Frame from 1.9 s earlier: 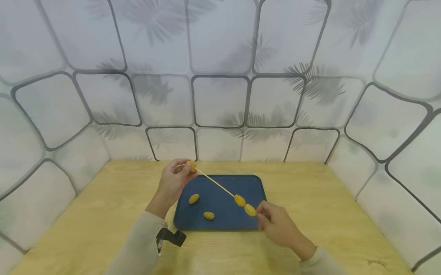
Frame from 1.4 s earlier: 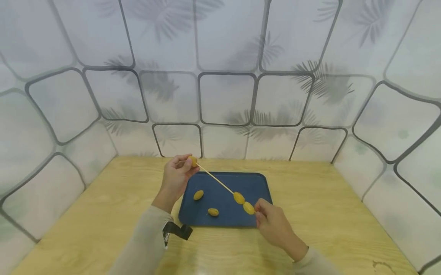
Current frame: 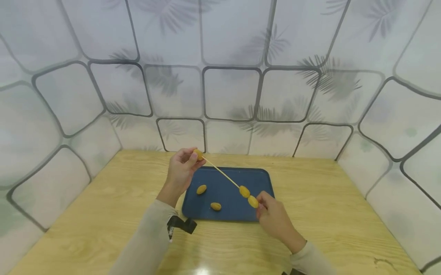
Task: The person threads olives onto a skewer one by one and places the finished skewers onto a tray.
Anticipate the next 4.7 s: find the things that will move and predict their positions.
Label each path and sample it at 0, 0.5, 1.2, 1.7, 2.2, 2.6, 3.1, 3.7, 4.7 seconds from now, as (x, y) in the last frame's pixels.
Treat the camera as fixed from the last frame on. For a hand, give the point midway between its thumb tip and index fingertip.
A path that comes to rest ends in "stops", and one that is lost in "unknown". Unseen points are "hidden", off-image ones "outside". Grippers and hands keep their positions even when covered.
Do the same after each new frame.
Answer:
wooden skewer with olives: (231, 180) (234, 179) (229, 181) (228, 183) (227, 180) (225, 177) (225, 175) (224, 174) (241, 171)
yellow olive: (198, 154) (199, 152) (200, 154) (201, 157) (205, 160) (208, 163) (214, 167) (219, 172) (239, 170)
left hand: (198, 151) (197, 148) (199, 151) (200, 154) (203, 159) (208, 161) (213, 165) (218, 169) (222, 197)
right hand: (256, 207) (260, 204) (255, 210) (253, 209) (250, 205) (247, 201) (245, 197) (244, 194) (262, 187)

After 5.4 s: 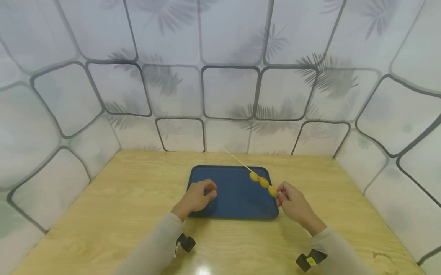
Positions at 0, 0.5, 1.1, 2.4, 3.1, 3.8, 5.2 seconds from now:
wooden skewer with olives: (253, 175) (248, 185) (240, 186) (227, 186) (225, 179) (234, 173) (235, 184)
yellow olive: (254, 176) (250, 188) (243, 190) (226, 187) (222, 177) (232, 172) (238, 187)
yellow olive: (209, 183) (202, 166) (204, 161) (205, 162) (213, 167) (224, 165) (227, 180)
yellow olive: (202, 188) (202, 188) (202, 188) (202, 188) (202, 188) (202, 188) (199, 160)
left hand: (216, 192) (204, 165) (202, 158) (204, 158) (210, 164) (212, 168) (198, 156)
right hand: (277, 193) (274, 203) (269, 206) (251, 209) (245, 200) (255, 192) (264, 203)

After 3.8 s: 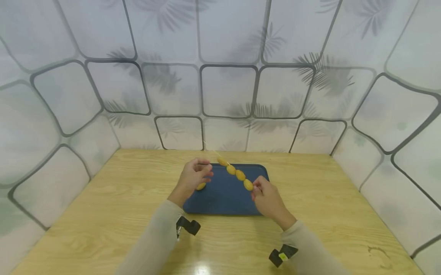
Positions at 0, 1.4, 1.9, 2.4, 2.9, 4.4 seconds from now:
wooden skewer with olives: (233, 170) (234, 181) (233, 181) (233, 180) (234, 182) (223, 181)
yellow olive: (231, 170) (236, 184) (237, 185) (237, 184) (237, 185) (225, 184)
yellow olive: (223, 162) (225, 177) (225, 178) (226, 176) (226, 178) (215, 176)
yellow olive: (201, 186) (198, 158) (197, 156) (200, 157) (198, 156) (192, 156)
left hand: (211, 166) (197, 154) (195, 151) (197, 152) (196, 151) (189, 150)
right hand: (253, 189) (262, 199) (262, 199) (263, 201) (264, 201) (249, 204)

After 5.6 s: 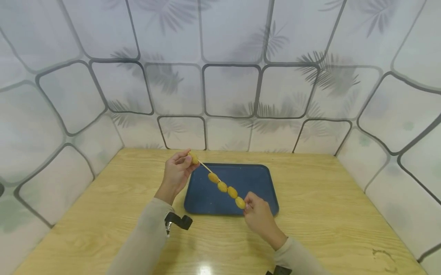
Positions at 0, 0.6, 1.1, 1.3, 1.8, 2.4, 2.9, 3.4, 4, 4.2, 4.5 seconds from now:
yellow olive: (214, 178) (214, 179) (210, 171) (210, 170) (211, 169) (214, 171) (212, 170) stops
yellow olive: (194, 158) (194, 160) (191, 149) (192, 147) (192, 148) (195, 150) (195, 150) stops
left hand: (191, 153) (192, 155) (187, 144) (188, 141) (188, 142) (191, 145) stops

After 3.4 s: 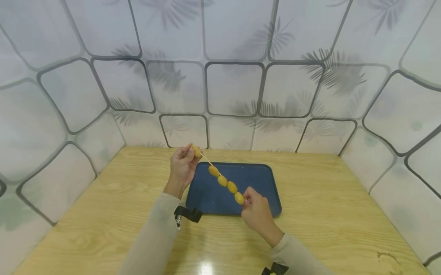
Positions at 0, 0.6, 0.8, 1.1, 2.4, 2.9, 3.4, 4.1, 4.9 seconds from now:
wooden skewer with olives: (221, 179) (220, 178) (220, 178) (220, 178) (221, 179) (220, 176) (234, 181) (224, 165) (224, 167)
yellow olive: (223, 181) (222, 180) (221, 180) (221, 180) (221, 181) (221, 178) (235, 182) hidden hidden
yellow olive: (214, 171) (213, 170) (213, 170) (212, 170) (212, 172) (211, 169) (228, 174) hidden hidden
yellow olive: (196, 151) (197, 151) (197, 150) (195, 153) (197, 159) (194, 153) (214, 153) (217, 157) (219, 157)
left hand: (193, 146) (193, 147) (194, 147) (192, 148) (194, 153) (193, 149) (213, 149) (218, 152) (220, 154)
right hand: (245, 204) (244, 204) (244, 204) (244, 201) (245, 202) (243, 197) (228, 165) stops

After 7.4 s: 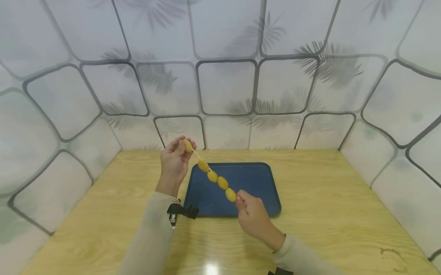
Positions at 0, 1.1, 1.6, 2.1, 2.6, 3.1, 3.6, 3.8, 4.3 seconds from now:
wooden skewer with olives: (212, 175) hidden (220, 184) (220, 176) (222, 179) (218, 180) (217, 176) (219, 173) (224, 172)
yellow olive: (212, 176) hidden (221, 186) (223, 179) (224, 183) (219, 182) (217, 177) (219, 175) (224, 174)
yellow olive: (204, 166) hidden (210, 177) (211, 171) (213, 174) (209, 172) (208, 167) (208, 165) (212, 165)
yellow olive: (187, 146) hidden (161, 140) (178, 146) (182, 148) (191, 154) (198, 156) (198, 158) (201, 161)

